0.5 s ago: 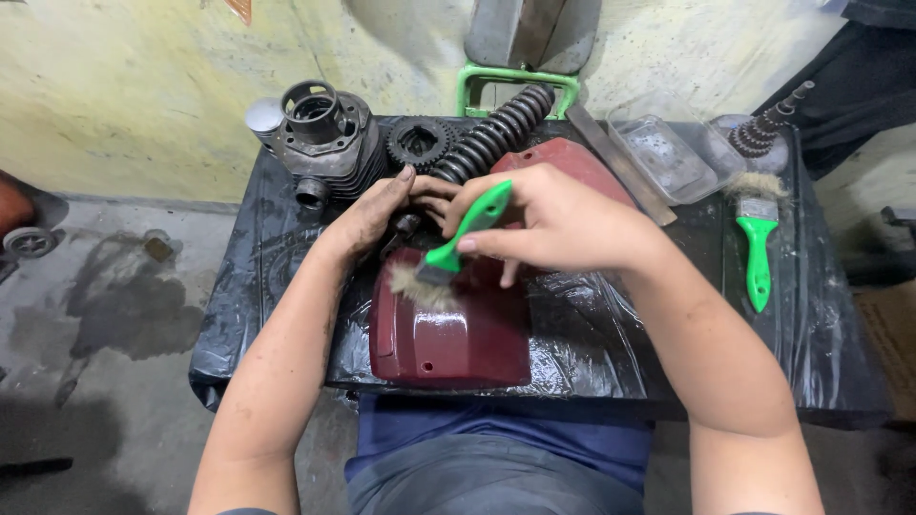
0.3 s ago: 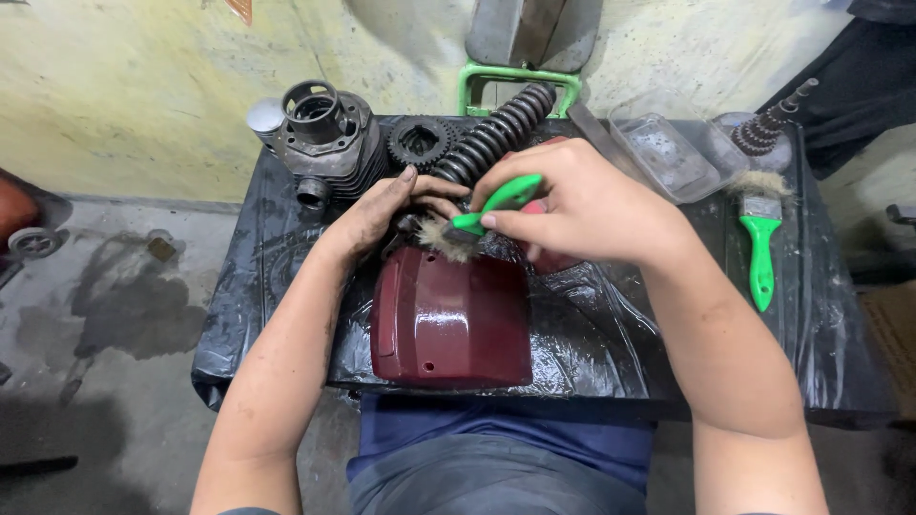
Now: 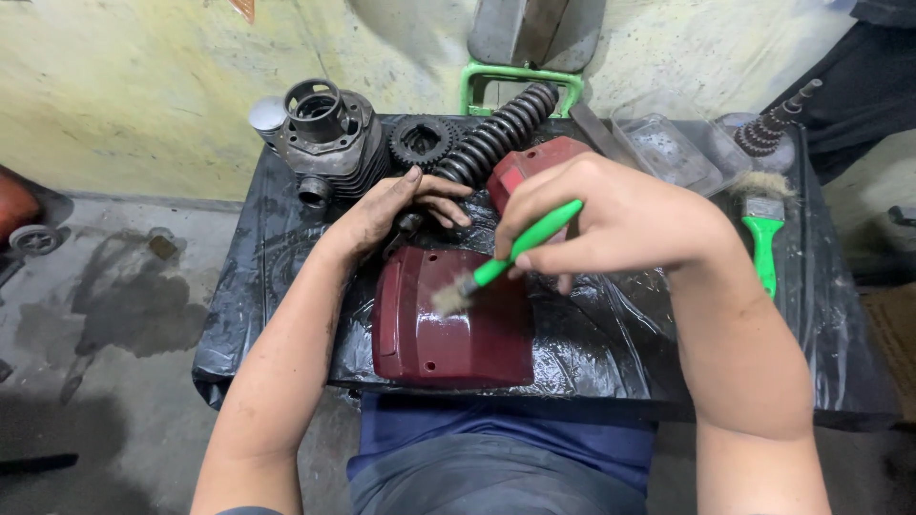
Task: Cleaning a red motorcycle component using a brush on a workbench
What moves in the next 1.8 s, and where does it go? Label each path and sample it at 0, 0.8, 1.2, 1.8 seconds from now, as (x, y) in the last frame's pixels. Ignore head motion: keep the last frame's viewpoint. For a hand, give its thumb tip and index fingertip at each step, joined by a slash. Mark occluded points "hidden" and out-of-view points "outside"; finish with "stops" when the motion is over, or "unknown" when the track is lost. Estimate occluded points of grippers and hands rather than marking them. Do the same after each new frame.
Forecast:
green-handled paintbrush: (501, 263) (512, 219) (499, 328) (470, 341)
left hand: (418, 168)/(469, 194) (421, 170)/(470, 195) (450, 227)/(472, 208) (451, 262)/(476, 216)
right hand: (520, 263)/(501, 262) (528, 221)/(511, 211) (507, 327)/(495, 323) (482, 347)/(467, 342)

